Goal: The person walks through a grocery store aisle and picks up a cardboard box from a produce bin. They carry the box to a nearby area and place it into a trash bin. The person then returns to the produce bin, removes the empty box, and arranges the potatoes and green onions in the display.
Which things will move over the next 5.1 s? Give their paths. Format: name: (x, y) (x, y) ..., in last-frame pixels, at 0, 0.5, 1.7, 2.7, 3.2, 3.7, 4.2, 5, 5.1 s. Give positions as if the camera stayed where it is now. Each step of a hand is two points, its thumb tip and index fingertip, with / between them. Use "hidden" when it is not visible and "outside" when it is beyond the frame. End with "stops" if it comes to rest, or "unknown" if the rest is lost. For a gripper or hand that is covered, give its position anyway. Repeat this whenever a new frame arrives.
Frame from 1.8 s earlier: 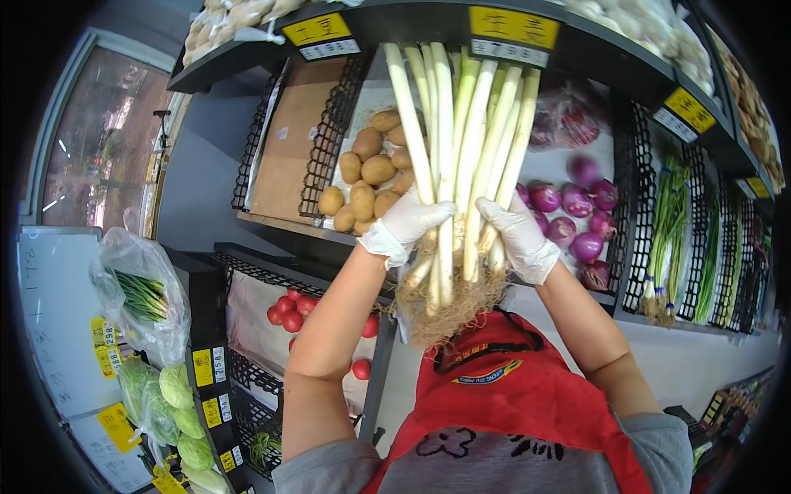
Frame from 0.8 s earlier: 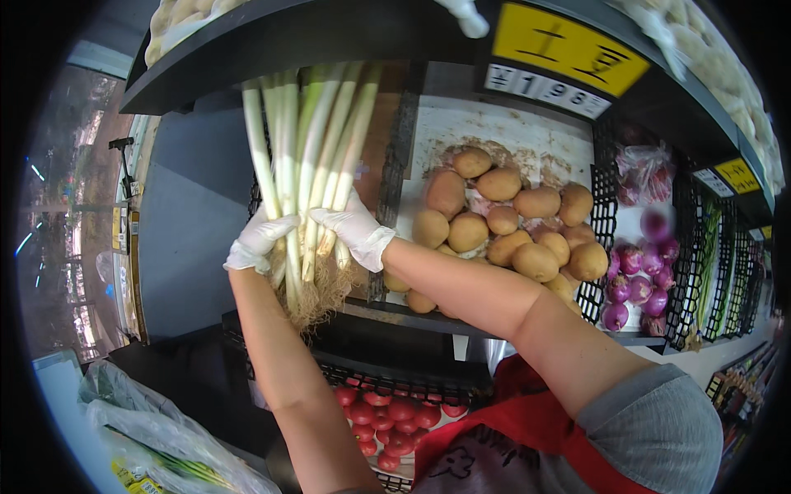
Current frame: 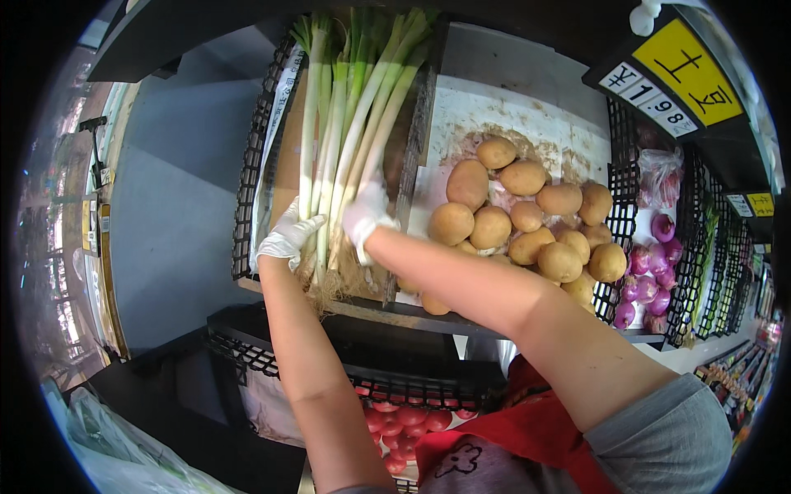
bunch of green onions: (342, 154) (347, 168) (405, 171) stops
black mesh divider: (412, 167) (412, 167) (408, 192) (405, 187) (405, 178) (422, 180) stops
large oblong potato: (489, 227) (489, 227) (489, 227) (489, 227) (489, 227) (489, 227) (489, 227) (629, 269) (638, 268)
oval potato: (522, 178) (522, 178) (522, 178) (522, 178) (522, 178) (491, 175) (501, 150) (623, 223) (617, 226)
left hand: (326, 212)/(317, 190) (320, 215)/(317, 212) (395, 272)/(383, 279) (392, 286)/(381, 292) (384, 285)/(369, 279) (471, 234)/(429, 195) (456, 228)/(420, 195) (617, 234)/(624, 247) (629, 233)/(632, 246)
right hand: (352, 200)/(383, 176) (357, 192)/(384, 188) (413, 64)/(418, 68) (420, 61)/(429, 65) (459, 80)/(460, 65) (500, 192)/(487, 130) (519, 170)/(517, 140) (639, 243)/(643, 217) (634, 244)/(637, 219)

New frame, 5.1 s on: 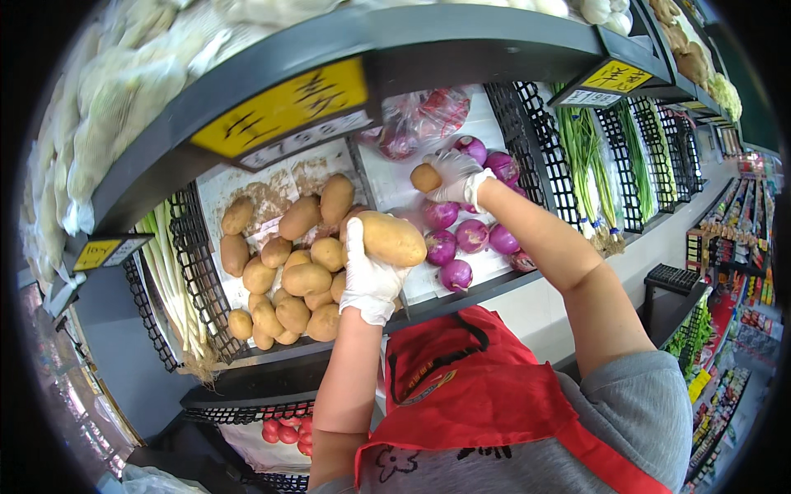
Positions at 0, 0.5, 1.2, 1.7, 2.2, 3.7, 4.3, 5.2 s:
plastic bag of red onions: (423, 120) (416, 128) (413, 110) (411, 97) stops
large oblong potato: (392, 238) (403, 250) (404, 176) (406, 161) stops
oval potato: (426, 177) (401, 180) (405, 146) (425, 137) stops
oval potato: (305, 279) (305, 279) (305, 279) (305, 279) (314, 274) (419, 201) (390, 197) (390, 197)
plump potato: (362, 250) (362, 250) (362, 250) (362, 250) (360, 258) (448, 161) (443, 171) (447, 172)
oblong potato: (324, 322) (324, 322) (324, 322) (324, 322) (324, 322) (324, 322) (324, 322) (305, 314)
round potato: (348, 288) (348, 288) (348, 288) (348, 288) (348, 288) (348, 288) (348, 288) (396, 257)
left hand: (340, 220)/(381, 217) (362, 234)/(392, 229) (419, 162)/(393, 160) (427, 172)/(390, 161) (321, 292)/(305, 254) (432, 184)/(406, 186) (436, 213)/(397, 192) (332, 312)/(291, 299)
right hand: (430, 194)/(429, 162) (399, 192)/(404, 178) (415, 154)/(411, 128) (433, 144)/(426, 118) (362, 256)/(349, 246) (454, 179)/(443, 139) (448, 186)/(434, 157) (397, 274)/(390, 234)

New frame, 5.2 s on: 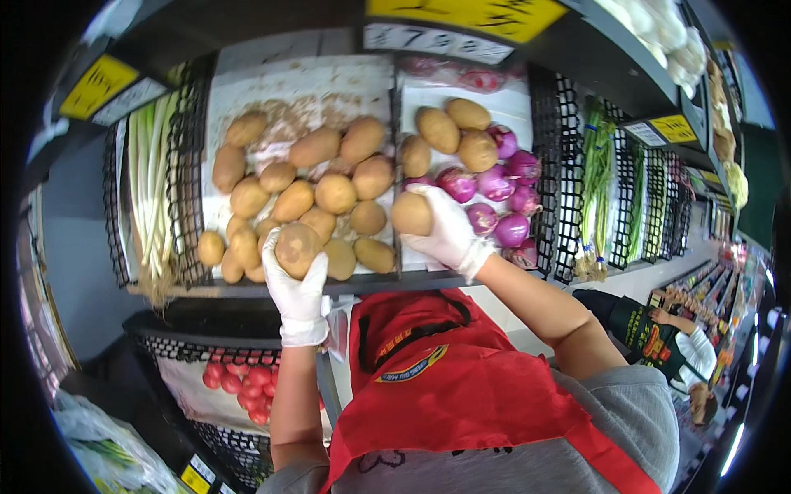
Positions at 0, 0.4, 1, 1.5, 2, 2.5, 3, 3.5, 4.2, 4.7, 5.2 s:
oblong potato: (297, 248) (447, 166) (447, 160) stops
round potato: (412, 214) (519, 162) stops
round yellowish potato: (339, 259) (339, 259) (339, 254) (339, 250) (399, 223) (469, 195) (481, 202) stops
oblong yellowish potato: (374, 254) (374, 254) (374, 254) (422, 224) (463, 199) (499, 177) (519, 199) stops
oval potato: (318, 224) (318, 224) (318, 224) (318, 224) (318, 224) (318, 224) (318, 224) (319, 222) (330, 209) (506, 163) (495, 165)
round golden potato: (335, 193) (335, 193) (335, 193) (335, 193) (335, 193) (335, 193) (335, 193) (325, 174) (511, 102) (523, 117) (529, 128)
left hand: (328, 253)/(286, 227) (465, 182)/(434, 158) (375, 251)/(355, 230) (350, 261)/(324, 237) (289, 236)/(272, 226) (465, 210)/(466, 172) (440, 239)/(435, 202) (325, 240)/(310, 208) (341, 224)/(316, 201) (505, 182)/(493, 141) (316, 249)/(277, 224)
right hand: (407, 232)/(414, 189) (503, 170)/(530, 150) (444, 251)/(439, 238) (363, 250)/(361, 236) (340, 254)/(354, 232) (491, 197)/(504, 191) (487, 219)/(497, 195) (327, 195)/(318, 177) (489, 104)/(507, 95) (528, 121)/(529, 102) (352, 227)/(337, 209)

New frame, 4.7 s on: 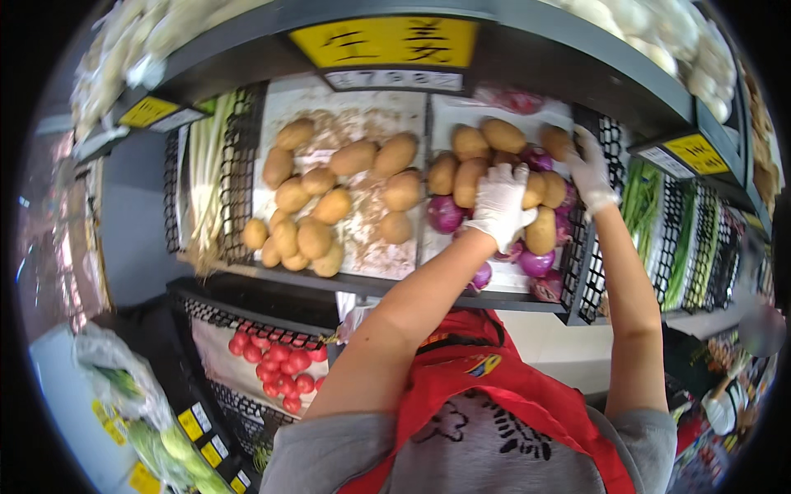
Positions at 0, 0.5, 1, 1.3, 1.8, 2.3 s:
oval golden potato: (331, 206) (331, 206) (325, 205) (439, 147) (515, 123) (515, 130)
plump potato: (314, 237) (318, 239) (320, 239) (343, 205) (453, 111) (458, 112)
left hand: (529, 208)/(518, 166) (345, 253)/(310, 226) (333, 250)/(312, 219) (361, 216)/(333, 185) (480, 118)/(448, 104) (422, 202)/(400, 168)
right hand: (561, 146)/(564, 126) (372, 238)/(360, 220) (330, 217)/(327, 205) (433, 171)/(448, 137) (532, 138)/(527, 109) (502, 163)/(495, 139)

